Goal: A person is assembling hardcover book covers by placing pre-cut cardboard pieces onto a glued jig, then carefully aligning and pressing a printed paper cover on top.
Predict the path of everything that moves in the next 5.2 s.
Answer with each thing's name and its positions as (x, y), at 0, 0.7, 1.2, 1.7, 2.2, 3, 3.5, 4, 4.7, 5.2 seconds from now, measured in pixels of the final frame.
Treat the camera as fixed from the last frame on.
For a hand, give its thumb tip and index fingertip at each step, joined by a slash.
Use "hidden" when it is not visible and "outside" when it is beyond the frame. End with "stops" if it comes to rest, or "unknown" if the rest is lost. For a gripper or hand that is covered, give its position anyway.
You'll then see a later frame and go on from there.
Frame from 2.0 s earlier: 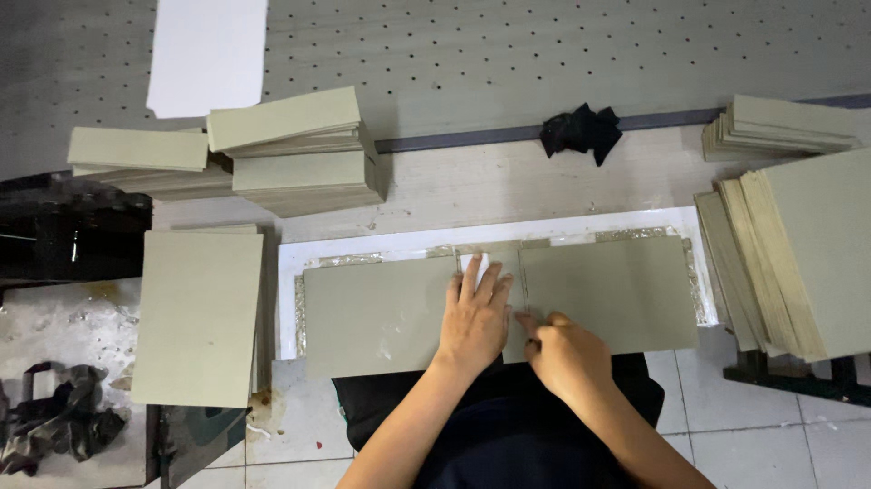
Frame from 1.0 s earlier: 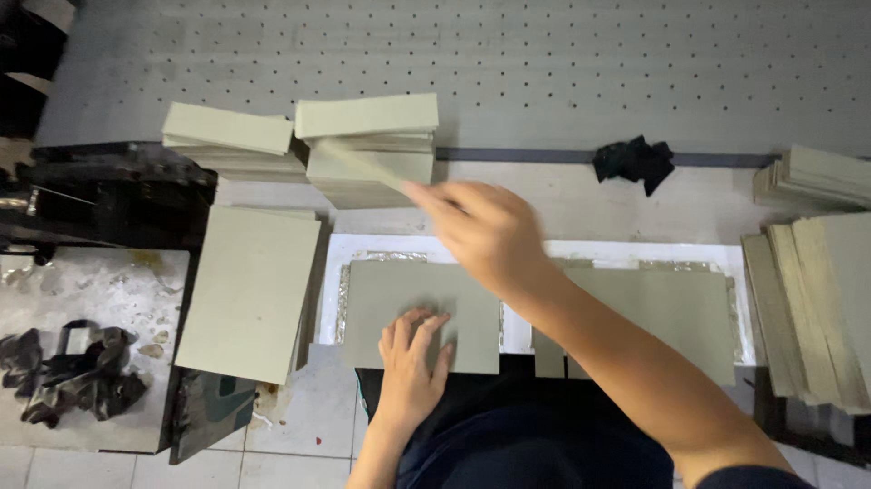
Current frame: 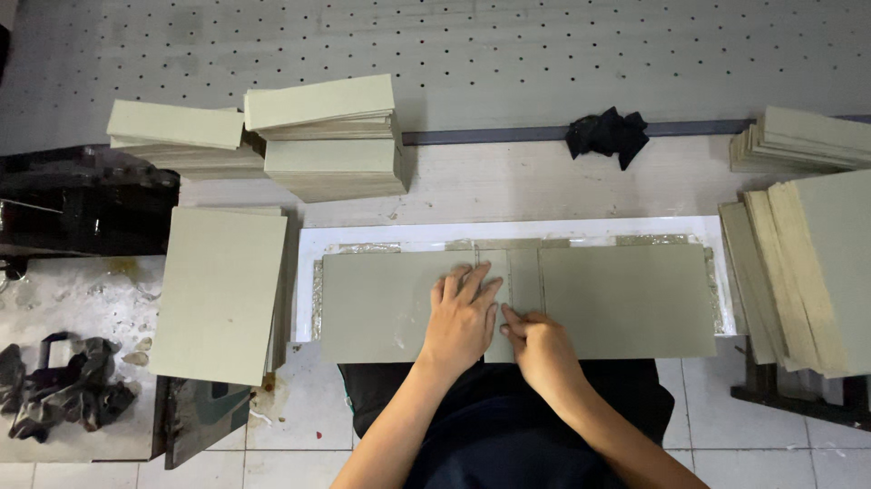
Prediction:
left hand: (492, 307)/(499, 284) (500, 312)/(502, 279) (502, 312)/(504, 278) (494, 302)/(503, 278) (465, 306)/(446, 270) (467, 305)/(446, 269) (436, 300)/(396, 250) (286, 292)/(268, 266) (441, 299)/(412, 263) (441, 297)/(411, 260)
right hand: (500, 328)/(502, 322) (535, 317)/(525, 281) (538, 315)/(519, 287) (525, 305)/(523, 273) (573, 290)/(572, 274) (570, 289)/(569, 272) (576, 300)/(600, 259) unknown

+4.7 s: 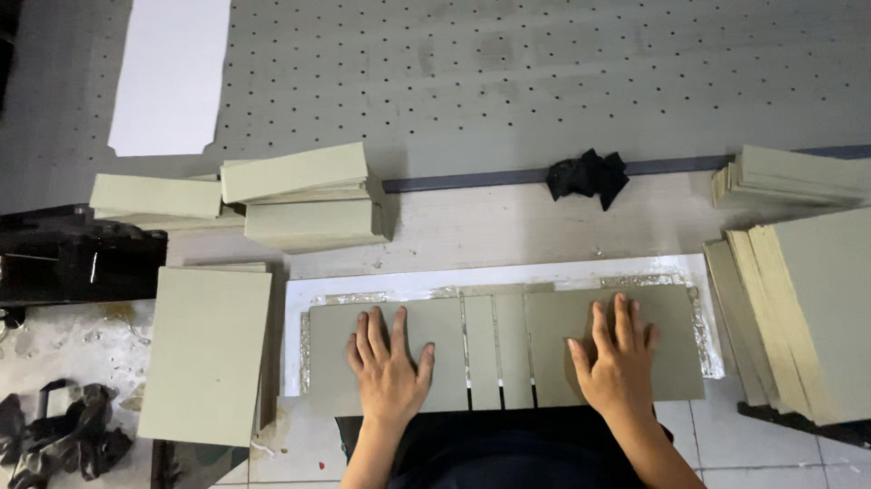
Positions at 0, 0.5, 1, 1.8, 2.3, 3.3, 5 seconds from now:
red printed cover paper with white back: (170, 75) (170, 75) (170, 75) (170, 75) (170, 75) (170, 75) outside
left hand: (430, 347)/(400, 312) (429, 345)/(399, 309) (430, 346)/(398, 310) (429, 348)/(399, 314) (432, 348)/(401, 311) (431, 344)/(395, 316) (394, 363)/(355, 327)
right hand: (572, 342)/(597, 306) (572, 340)/(596, 305) (571, 339)/(593, 304) (572, 341)/(595, 308) (572, 344)/(592, 306) (571, 342)/(594, 312) outside

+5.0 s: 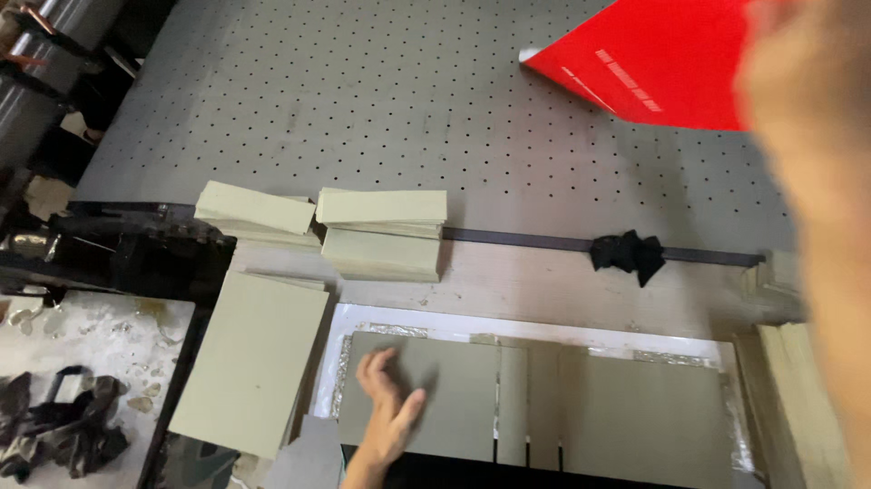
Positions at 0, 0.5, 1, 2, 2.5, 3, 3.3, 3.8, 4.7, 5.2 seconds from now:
red printed cover paper with white back: (680, 65) (720, 187) (817, 486) (592, 419) (593, 410) (587, 408) (581, 407) (538, 397) (535, 376) (589, 394)
left hand: (429, 397)/(396, 357) (539, 276)/(492, 245) (350, 340)/(335, 333) (336, 376)/(356, 339) (337, 374)/(357, 336) (337, 374)/(356, 337) (334, 377)/(355, 338) (339, 379)/(359, 338) (345, 376)/(358, 339) (501, 358)/(497, 319)

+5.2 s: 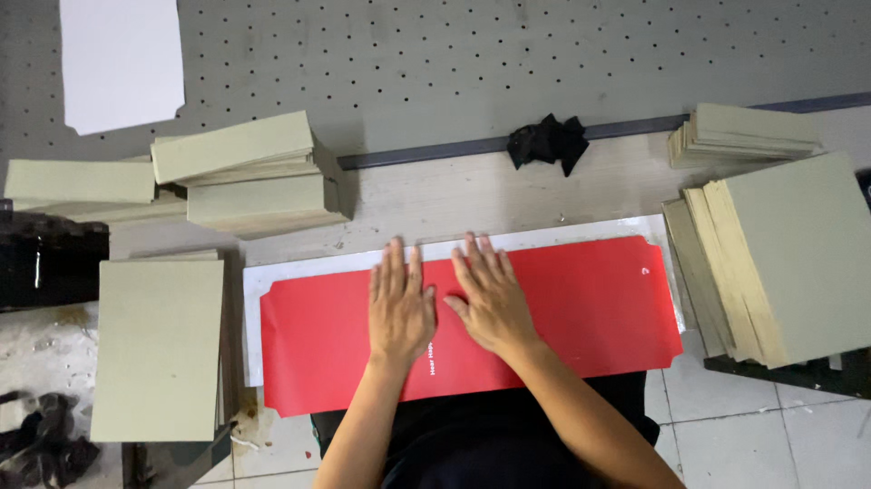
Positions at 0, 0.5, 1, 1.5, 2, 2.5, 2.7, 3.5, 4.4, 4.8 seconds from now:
red printed cover paper with white back: (470, 323) (466, 325) (467, 316) (467, 314) (469, 318) (469, 319) (469, 319) (466, 317) outside outside
left hand: (426, 290)/(413, 250) (357, 297)/(335, 263) (453, 289)/(441, 251) (323, 339)/(288, 311) (346, 319)/(312, 289) (413, 339)/(395, 299) (329, 342)/(296, 310) (280, 389)/(270, 389) (260, 11)/outside (376, 314)/(363, 308)
right hand: (454, 299)/(460, 253) (571, 269)/(602, 250) (444, 378)/(464, 310) (576, 309)/(617, 271) (576, 276)/(607, 238) (512, 316)/(529, 273) (571, 304)/(602, 262) (655, 346)/(638, 352) outside (725, 283)/(773, 249)

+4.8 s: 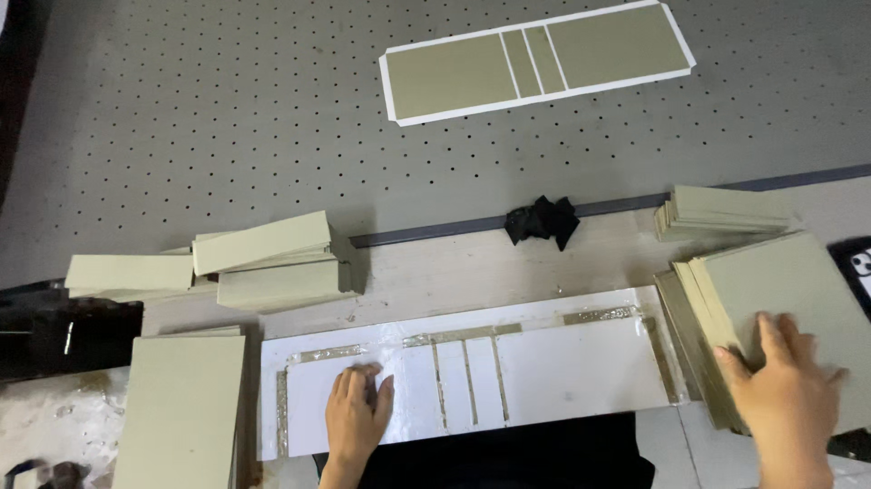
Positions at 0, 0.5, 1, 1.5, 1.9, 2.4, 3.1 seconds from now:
large grey cardboard panel: (796, 326) (646, 363) (590, 394) (582, 382) stops
large grey cardboard panel: hidden (805, 339) (805, 339) (805, 339) (793, 331) (369, 430) (357, 416)
left hand: (387, 380)/(375, 374) (381, 385)/(374, 379) (384, 385)/(380, 377) (382, 391)/(380, 371) (340, 424)/(344, 396) (262, 466)/(258, 445) (341, 438)/(332, 411)
right hand: (724, 352)/(766, 318) (658, 421)/(639, 393) (590, 438)/(568, 426) (616, 431)/(604, 387) (757, 369)/(778, 337) (397, 481)/(367, 466) (385, 458)/(354, 453)

